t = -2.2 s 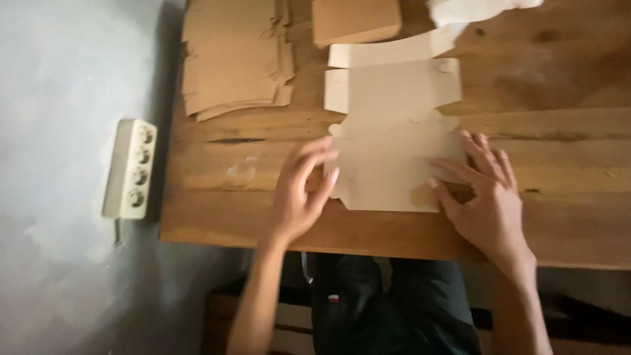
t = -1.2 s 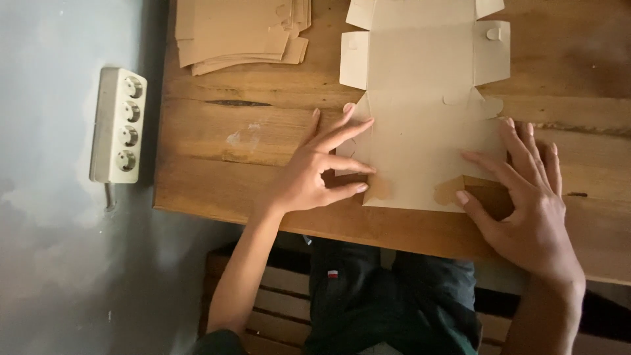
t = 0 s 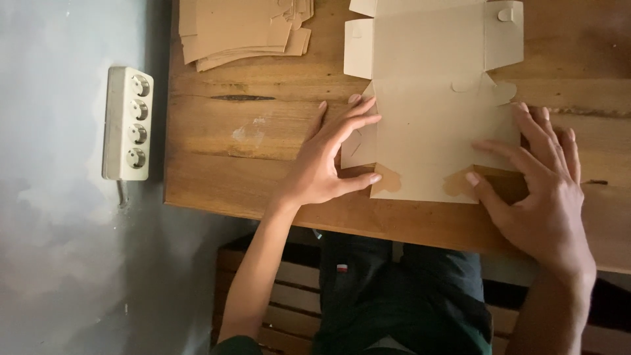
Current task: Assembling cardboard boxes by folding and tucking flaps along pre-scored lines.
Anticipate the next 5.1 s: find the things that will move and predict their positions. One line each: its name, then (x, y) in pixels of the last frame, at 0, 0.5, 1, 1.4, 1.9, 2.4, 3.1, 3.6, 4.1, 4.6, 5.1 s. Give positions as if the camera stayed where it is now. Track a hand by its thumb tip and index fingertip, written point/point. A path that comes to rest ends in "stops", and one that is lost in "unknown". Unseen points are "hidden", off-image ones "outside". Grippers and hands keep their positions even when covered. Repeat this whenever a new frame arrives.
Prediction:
left hand: (382, 175)/(380, 118) (381, 166)/(379, 119) (378, 192)/(383, 124) (378, 196)/(382, 122) (384, 177)/(380, 119) (383, 181)/(388, 129) (370, 182)/(369, 176) (375, 164)/(355, 164) (418, 167)/(398, 144) (466, 211)/(466, 155) (468, 219)/(473, 159)
right hand: (472, 178)/(476, 147) (473, 176)/(475, 147) (472, 195)/(473, 150) (471, 194)/(473, 150) (471, 172)/(476, 148) (475, 194)/(474, 156) (496, 197)/(487, 178) (492, 164)/(509, 183) (471, 170)/(495, 148) (514, 173)/(489, 165) (484, 163)/(488, 145)

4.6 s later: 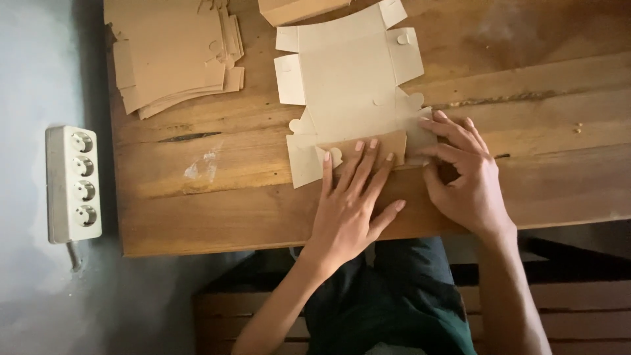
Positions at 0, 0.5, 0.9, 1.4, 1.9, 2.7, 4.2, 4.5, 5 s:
left hand: (405, 202)/(393, 154) (409, 209)/(399, 156) (407, 208)/(395, 161) (404, 204)/(391, 159) (404, 204)/(391, 160) (403, 203)/(390, 161) (325, 174)/(314, 124) (325, 175)/(314, 124) (317, 154)/(312, 128)
right hand: (434, 162)/(414, 159) (410, 158)/(410, 143) (402, 159)/(399, 117) (402, 150)/(402, 114) (401, 165)/(399, 111) (407, 138)/(410, 107) (388, 175)/(329, 160) stops

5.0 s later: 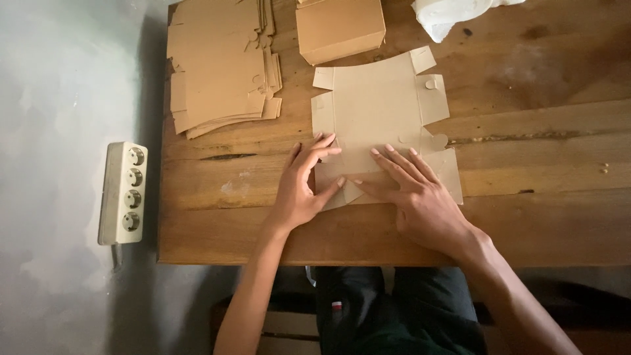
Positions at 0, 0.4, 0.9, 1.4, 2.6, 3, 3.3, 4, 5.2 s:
flat die-cut cardboard box blank: (379, 130) (379, 130) (379, 131) (379, 131) (384, 150) (385, 166) (391, 176) (385, 179) (398, 167)
left hand: (345, 179)/(341, 154) (349, 192)/(343, 153) (346, 184)/(342, 155) (351, 193)/(345, 159) (343, 224)/(350, 225) (350, 246)/(357, 250) (382, 266)/(376, 258) (403, 279)/(385, 247) (399, 203)/(403, 142)
right hand: (413, 201)/(356, 183) (413, 202)/(355, 182) (410, 204)/(356, 184) (412, 198)/(360, 186) (446, 210)/(434, 175) (455, 215)/(441, 211) (484, 217)/(482, 194) (486, 219)/(484, 199) (481, 122)/(494, 95)

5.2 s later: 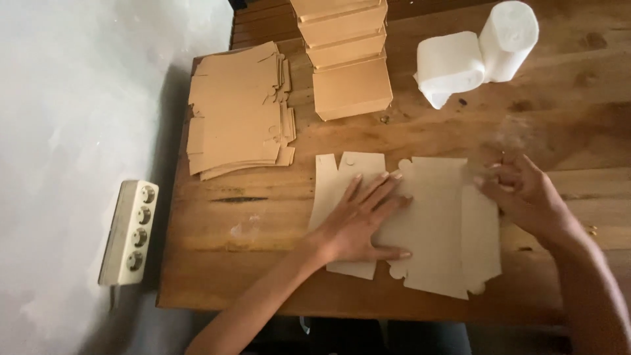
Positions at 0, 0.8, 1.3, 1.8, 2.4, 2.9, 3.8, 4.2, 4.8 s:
flat die-cut cardboard box blank: (404, 221) (386, 213) stops
left hand: (408, 258)/(410, 199) (354, 190)/(362, 163) (383, 231)/(383, 172) (399, 248)/(399, 181) (401, 252)/(400, 181) stops
right hand: (479, 183)/(489, 160) (408, 191)/(393, 169) (432, 171)/(420, 160) (416, 191)/(414, 151) (413, 240)/(410, 145) (419, 212)/(421, 135) (417, 204)/(423, 133) (415, 227)/(418, 139) (412, 240)/(413, 144)

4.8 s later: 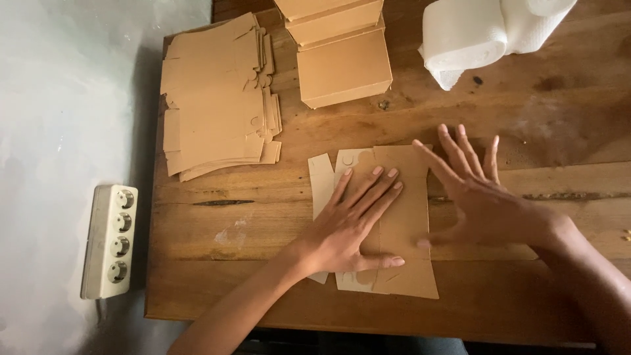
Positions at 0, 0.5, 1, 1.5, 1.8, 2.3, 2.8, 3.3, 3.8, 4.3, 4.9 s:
flat die-cut cardboard box blank: (383, 221) (382, 221) (381, 222) (381, 221) (381, 221) (381, 222) (381, 221) (383, 222) (393, 219) (421, 218) (414, 218)
left hand: (401, 267)/(400, 184) (401, 266)/(399, 185) (400, 266)/(400, 185) (402, 265)/(402, 184) (403, 265)/(402, 183) (379, 234)/(364, 158) (359, 222)/(344, 167) (357, 188)/(352, 165) (385, 239)/(417, 204) (416, 295)/(441, 223) (328, 195)/(302, 169)
right hand: (413, 249)/(415, 138) (418, 193)/(428, 121) (419, 194)/(430, 123) (417, 230)/(421, 135) (415, 243)/(414, 144) (415, 239)/(412, 148) (421, 190)/(412, 146) (475, 181)/(456, 136) (449, 155)/(430, 171) (522, 103)/(508, 129) (408, 210)/(397, 173)

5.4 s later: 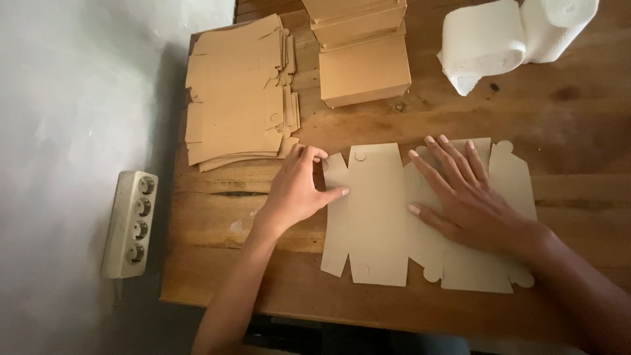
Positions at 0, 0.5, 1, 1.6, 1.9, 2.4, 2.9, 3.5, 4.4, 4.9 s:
flat die-cut cardboard box blank: (428, 216) (432, 214) (454, 226) (458, 226) stops
left hand: (346, 193)/(325, 162) (349, 192)/(344, 160) (383, 209)/(390, 173) (399, 198)/(403, 189) (398, 187)/(392, 152) (409, 221)/(407, 158) (415, 261)/(421, 171) (408, 218)/(406, 157) (405, 215)/(395, 154) (412, 266)/(410, 159)
right hand: (413, 209)/(412, 156) (413, 207)/(415, 153) (430, 208)/(420, 194) (482, 156)/(472, 135) (429, 192)/(419, 155) stops

